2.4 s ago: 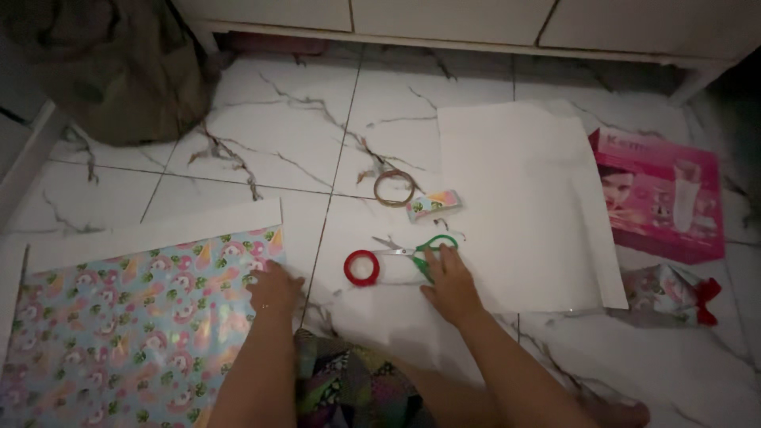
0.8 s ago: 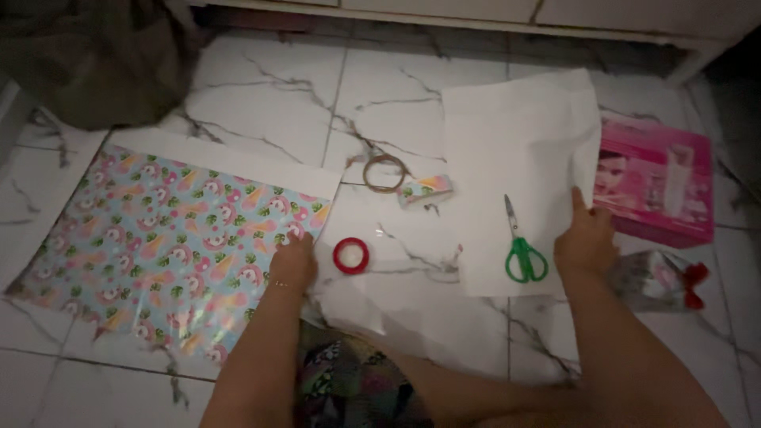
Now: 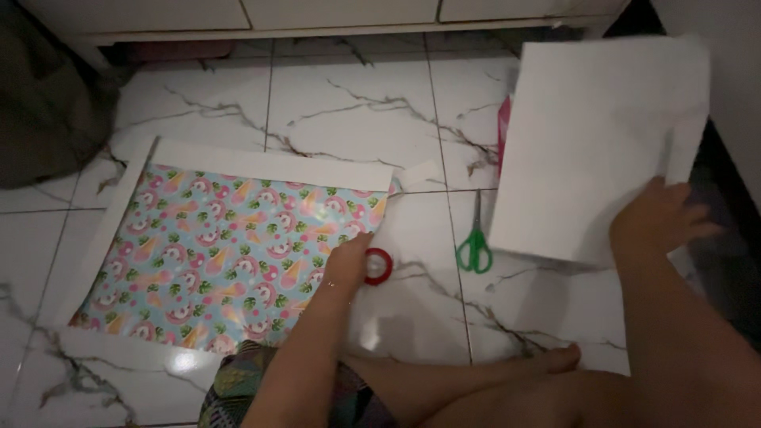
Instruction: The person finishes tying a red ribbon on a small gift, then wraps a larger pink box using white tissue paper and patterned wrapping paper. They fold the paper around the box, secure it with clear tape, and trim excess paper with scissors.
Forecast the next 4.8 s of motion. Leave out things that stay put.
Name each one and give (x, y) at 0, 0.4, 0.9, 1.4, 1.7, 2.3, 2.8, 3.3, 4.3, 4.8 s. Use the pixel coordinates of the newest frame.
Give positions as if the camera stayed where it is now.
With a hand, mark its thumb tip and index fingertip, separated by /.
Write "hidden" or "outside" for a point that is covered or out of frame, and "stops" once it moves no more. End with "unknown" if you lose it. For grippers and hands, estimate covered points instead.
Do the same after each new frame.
patterned wrapping paper sheet: (232, 250) (242, 244) (246, 239) (236, 232) (264, 231) (338, 246) (319, 183) (322, 269) (364, 188) (370, 244)
red tape roll: (376, 265) (376, 265) (376, 265) (398, 266) (470, 236) hidden hidden hidden hidden hidden
small patterned paper scrap: (396, 194) (396, 194) (431, 175) (431, 168) (431, 168) hidden hidden hidden hidden hidden
left hand: (361, 255)/(365, 242) (362, 243)/(365, 232) (369, 239)/(364, 232) (364, 217)/(355, 201) (388, 216)/(382, 214) (257, 139)/(296, 136) (127, 163)/(178, 140) (201, 317)/(186, 294) (173, 218)/(160, 221) (212, 224)/(187, 217)
right hand: (637, 207)/(660, 187) (454, 199)/(446, 168) (414, 213)/(439, 179) (398, 283)/(397, 256) (409, 260)/(423, 215) (438, 235)/(385, 199) (399, 261)/(351, 266) (423, 320)/(356, 319) (511, 130)/(497, 133) (503, 203)/(523, 176)

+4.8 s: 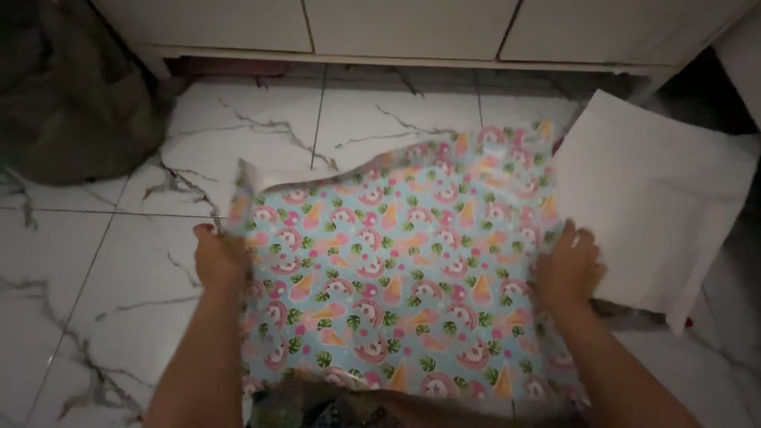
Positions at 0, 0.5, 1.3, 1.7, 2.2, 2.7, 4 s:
patterned wrapping paper sheet: (398, 279) (401, 272) (400, 249) (394, 272) (358, 293) (373, 309) (381, 306)
white paper sheet: (654, 208) (654, 208) (654, 208) (654, 208) (654, 208) (604, 193) (266, 165)
left hand: (233, 239)/(207, 229) (369, 271)/(350, 208) (340, 170)/(325, 147) (412, 263)/(399, 233) (410, 303)/(402, 263) (516, 353)/(503, 294) (489, 390)/(479, 317)
right hand: (542, 252)/(566, 226) (397, 264)/(416, 222) (403, 263)/(419, 223) (440, 239)/(435, 223) (612, 263)/(655, 238) (628, 265)/(642, 221) (396, 193)/(369, 158)

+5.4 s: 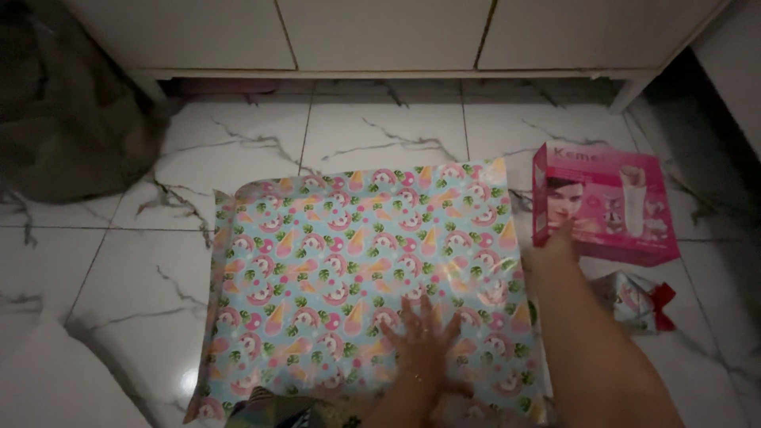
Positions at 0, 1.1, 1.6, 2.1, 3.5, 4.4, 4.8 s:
pink Kemei box: (604, 202) (609, 196) (616, 189) (576, 193) (608, 207) (373, 236) (341, 294)
left hand: (473, 397)/(458, 311) (470, 396)/(457, 311) (474, 399)/(459, 313) (470, 391)/(455, 308) (562, 217)/(533, 176) (334, 287)/(289, 251) (310, 339)/(275, 309)
right hand: (556, 222)/(555, 231) (585, 219)/(567, 224) (585, 214)/(567, 223) (572, 231)/(565, 231) (628, 257)/(619, 264) (421, 276)/(415, 276) (390, 316)/(394, 327)

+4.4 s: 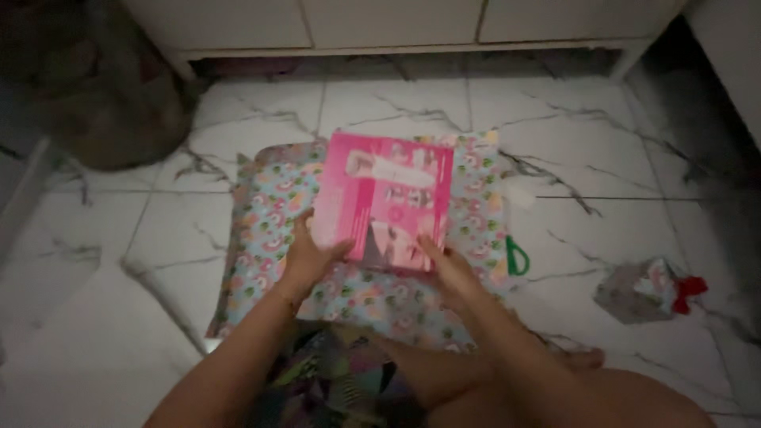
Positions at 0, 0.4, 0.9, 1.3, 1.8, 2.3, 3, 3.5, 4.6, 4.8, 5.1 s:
patterned wrapping paper sheet: (363, 244) (363, 244) (363, 244) (363, 244) (363, 244) (358, 241) (347, 241) (325, 252) (321, 253) (325, 256) (333, 263)
pink Kemei box: (384, 202) (350, 260) (345, 246) (347, 250) (337, 237) (331, 240) (330, 243) (324, 245) (320, 243) (322, 245) (339, 233)
left hand: (351, 243)/(313, 215) (329, 297)/(298, 273) (342, 270)/(311, 227) (359, 241)/(342, 204) (373, 273)/(362, 216) (368, 300)/(386, 238) (364, 309)/(391, 253) (340, 258)/(335, 235) (346, 266)/(337, 224) (345, 271)/(336, 229) (355, 192)/(333, 186)
right hand: (426, 240)/(422, 244) (400, 282)/(404, 296) (377, 260)/(401, 224) (364, 236)/(373, 198) (379, 223)/(389, 200) (448, 243)/(488, 221) (438, 211)/(449, 214) (352, 241)/(366, 220) (357, 258)/(365, 229) (357, 263)/(364, 232) (361, 268)/(366, 238)

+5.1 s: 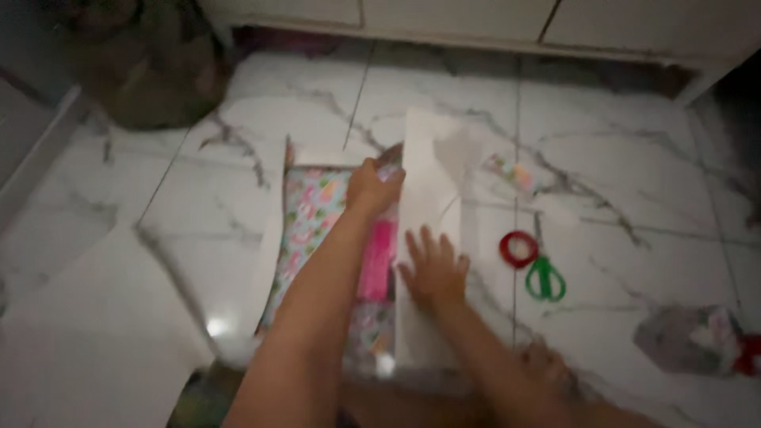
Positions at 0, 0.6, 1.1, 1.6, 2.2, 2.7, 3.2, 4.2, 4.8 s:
patterned wrapping paper sheet: (369, 256) (376, 222) (381, 232) (375, 238) (394, 243) (396, 241) (395, 233) (382, 279) (400, 274)
pink Kemei box: (380, 256) (380, 256) (380, 256) (380, 256) (380, 256) (390, 235) (386, 230) (371, 291) (373, 275)
left hand: (406, 174)/(378, 164) (427, 121)/(410, 117) (317, 208)/(276, 200) (276, 200)/(263, 201) (398, 213)/(395, 208) (344, 225)/(338, 214) (364, 228)/(343, 224) (410, 315)/(413, 314) (380, 365)/(382, 366)
right hand: (400, 267)/(410, 232) (403, 253)/(419, 218) (403, 257)/(413, 226) (408, 255)/(413, 222) (403, 256)/(406, 226) (444, 238)/(489, 236) (443, 227)/(467, 222) (412, 243)/(403, 217) (398, 242)/(405, 258)

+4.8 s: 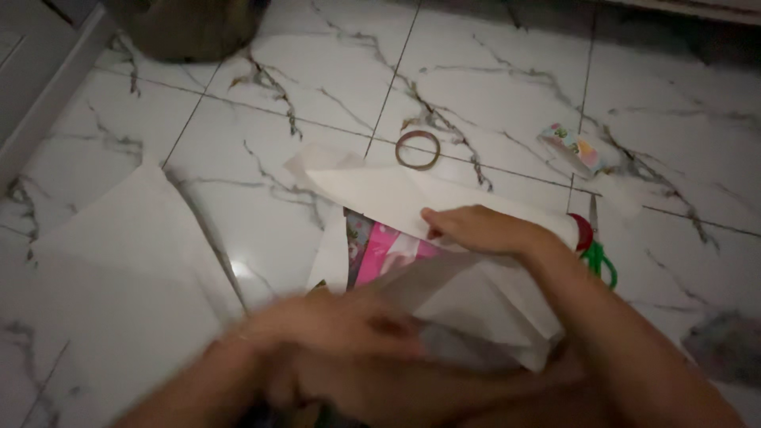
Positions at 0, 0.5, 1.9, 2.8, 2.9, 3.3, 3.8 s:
patterned wrapping paper sheet: (428, 256) (430, 258) (425, 226) (429, 233) (432, 230) (437, 226) (429, 225)
pink Kemei box: (398, 252) (452, 216) stops
left hand: (400, 349)/(400, 347) (336, 250)/(315, 257) (288, 235)/(281, 228) (293, 231)/(280, 224) (292, 231)/(279, 224) (299, 236)/(283, 223) (304, 232)/(301, 223)
right hand: (428, 220)/(433, 237) (488, 307)/(477, 296) (556, 269)/(561, 268) (561, 348)/(569, 345) (560, 350)/(564, 346) (582, 331)/(579, 334) (558, 324)/(557, 334)

